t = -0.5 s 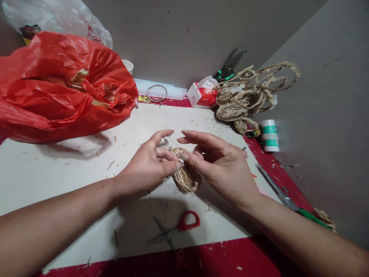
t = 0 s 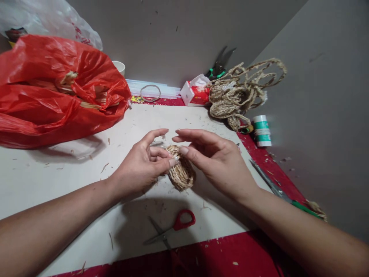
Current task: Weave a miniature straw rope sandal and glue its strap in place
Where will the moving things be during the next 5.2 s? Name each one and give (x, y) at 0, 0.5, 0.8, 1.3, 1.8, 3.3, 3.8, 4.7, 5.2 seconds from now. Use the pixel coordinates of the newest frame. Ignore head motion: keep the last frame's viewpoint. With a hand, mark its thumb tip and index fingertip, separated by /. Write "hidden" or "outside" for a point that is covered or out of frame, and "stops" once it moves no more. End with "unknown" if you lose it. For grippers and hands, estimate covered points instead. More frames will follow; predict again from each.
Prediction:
miniature woven straw sandal: (180, 168) (178, 171) (179, 169) (176, 170) (176, 171) (174, 175) (174, 173) stops
left hand: (178, 160)/(170, 132) (179, 158)/(170, 132) (179, 160)/(171, 132) (176, 164)/(169, 133) (176, 164)/(170, 133) (174, 162)/(168, 130) (162, 136)/(157, 122) (147, 125)/(138, 143) (147, 132)/(142, 130)
right hand: (181, 149)/(176, 134) (178, 158)/(173, 137) (184, 154)/(177, 135) (181, 165)/(169, 143) (178, 163)/(169, 142) (177, 166)/(172, 165) (180, 164)/(175, 149) (228, 102)/(218, 119) (178, 143)/(171, 135)

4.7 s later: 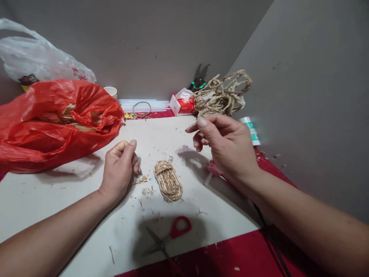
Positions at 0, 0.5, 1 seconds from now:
left hand: (137, 142)/(130, 158) (139, 147)/(134, 146) (139, 152)/(135, 140)
right hand: (197, 119)/(194, 132) (170, 154)/(163, 146) (162, 157)/(152, 160)

